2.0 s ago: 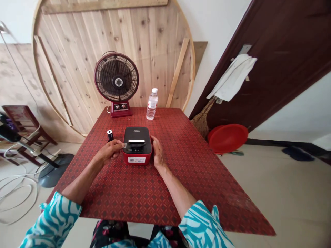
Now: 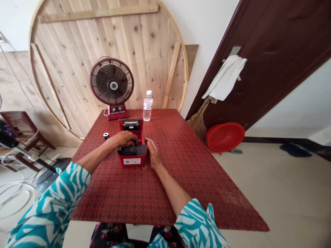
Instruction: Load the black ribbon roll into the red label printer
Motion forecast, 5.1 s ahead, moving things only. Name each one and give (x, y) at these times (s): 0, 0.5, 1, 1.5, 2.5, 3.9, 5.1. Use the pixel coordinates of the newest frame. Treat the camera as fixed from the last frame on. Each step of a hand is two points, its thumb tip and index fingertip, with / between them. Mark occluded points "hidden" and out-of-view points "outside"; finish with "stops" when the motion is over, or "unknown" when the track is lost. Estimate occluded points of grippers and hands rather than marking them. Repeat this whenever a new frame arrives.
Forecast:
black ribbon roll with white core: (107, 136) (107, 136) (107, 136) (107, 136) (107, 136) (132, 141) hidden
black ribbon roll with white core: (132, 143) (132, 139) (110, 127) (115, 135) stops
left hand: (132, 144)/(137, 142) (133, 142)/(138, 138) (110, 127)/(109, 123) (112, 134)/(114, 132) (103, 136)/(104, 131) (131, 143)/(134, 143) (129, 161)/(133, 155)
right hand: (148, 142)/(145, 139) (146, 143)/(143, 139) (146, 143)/(143, 139) (146, 143)/(142, 139) (149, 144)/(146, 139) (148, 144)/(144, 139) (140, 119)/(136, 117)

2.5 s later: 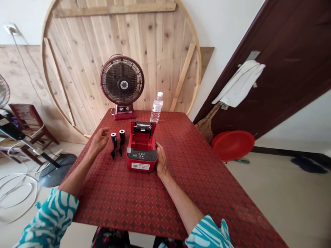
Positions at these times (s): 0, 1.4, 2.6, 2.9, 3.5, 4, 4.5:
black ribbon roll with white core: (114, 138) (142, 144) hidden hidden hidden hidden hidden
left hand: (112, 136)/(112, 131) (140, 145)/(143, 146) (139, 165)/(144, 160) (140, 167)/(143, 161) (139, 170)/(142, 161) (139, 171)/(142, 161) (123, 151)/(122, 151)
right hand: (159, 148)/(155, 143) (158, 148)/(153, 142) (153, 122)/(148, 119) (153, 140)/(147, 134) (153, 159)/(148, 148) (148, 155)/(143, 145) (156, 153)/(150, 143)

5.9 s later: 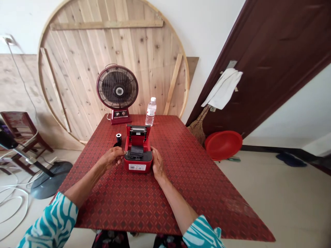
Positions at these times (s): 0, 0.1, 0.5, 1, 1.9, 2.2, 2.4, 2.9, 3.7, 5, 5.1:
black ribbon roll with white core: (137, 149) (137, 149) (136, 148) (136, 146) (116, 123) (112, 134) (113, 137) stops
black ribbon roll with white core: (119, 138) (119, 138) (119, 138) (119, 138) (119, 138) (119, 138) (119, 138) (119, 138) (139, 144) hidden hidden
left hand: (127, 152)/(121, 153) (126, 150)/(121, 153) (136, 143)/(139, 143) (137, 148)/(141, 146) (118, 125)/(118, 120) (113, 134)/(112, 130) (114, 137)/(113, 134) (117, 138)/(120, 134) (140, 147)/(143, 144) (138, 162)/(140, 159) (137, 163)/(140, 159)
right hand: (154, 151)/(149, 147) (154, 151)/(149, 147) (154, 150)/(149, 147) (153, 150)/(148, 146) (153, 151)/(149, 147) (152, 151)/(149, 147) (153, 151)/(149, 147) (152, 151)/(149, 147) (152, 151)/(148, 147) (154, 140)/(149, 134) (153, 146)/(147, 139)

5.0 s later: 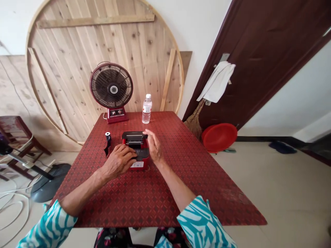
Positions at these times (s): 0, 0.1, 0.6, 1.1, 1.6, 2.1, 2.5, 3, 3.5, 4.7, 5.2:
black ribbon roll with white core: hidden hidden hidden hidden hidden hidden hidden hidden (134, 146) (135, 144) (128, 128)
left hand: (135, 160)/(138, 157) (135, 161)/(137, 157) (124, 151)/(129, 146) (125, 155)/(126, 145) (133, 167)/(138, 159) (118, 152)/(119, 148) (124, 149)/(121, 152) (125, 151)/(121, 151) (125, 152)/(120, 151) (136, 147)/(140, 145) (125, 132)/(126, 124)
right hand: (150, 137)/(145, 131) (150, 143)/(144, 137) (150, 150)/(143, 143) (159, 148)/(153, 142) (149, 158)/(142, 149) (139, 168)/(133, 159) (139, 167)/(133, 160) (141, 167)/(135, 160) (160, 149)/(155, 143) (152, 148)/(147, 146) (152, 149)/(147, 147)

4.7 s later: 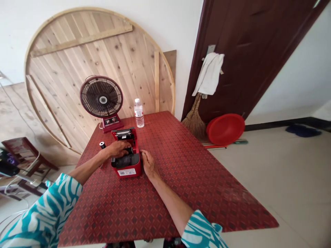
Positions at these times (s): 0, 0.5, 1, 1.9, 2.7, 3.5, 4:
black ribbon roll with white core: (103, 146) hidden hidden (103, 149) (125, 151) hidden hidden
black ribbon roll with white core: (126, 151) (114, 137) (109, 137) (110, 142) stops
left hand: (127, 154)/(131, 151) (112, 141)/(113, 133) (109, 139)/(108, 134) (104, 150)/(104, 145) (127, 154)/(131, 152) (125, 168)/(130, 163) (120, 165)/(122, 156)
right hand: (144, 153)/(139, 152) (143, 155)/(139, 153) (143, 155)/(140, 153) (142, 155)/(139, 153) (142, 155)/(138, 152) (136, 129)/(133, 126) (138, 156)/(132, 149)

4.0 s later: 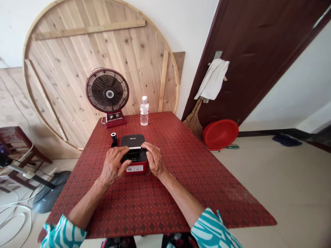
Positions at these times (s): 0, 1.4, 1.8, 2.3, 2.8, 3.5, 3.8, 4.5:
black ribbon roll with white core: hidden hidden (133, 151) (133, 151) (133, 148) (114, 130) (106, 140) (103, 134)
left hand: (129, 162)/(131, 152) (122, 155)/(118, 155) (122, 156)/(118, 155) (125, 149)/(122, 150) (133, 151)/(135, 152) (115, 134)/(115, 127) (107, 141)/(105, 137) (105, 137)/(102, 133)
right hand: (148, 154)/(142, 147) (153, 148)/(148, 146) (151, 149)/(147, 147) (150, 150)/(146, 147) stops

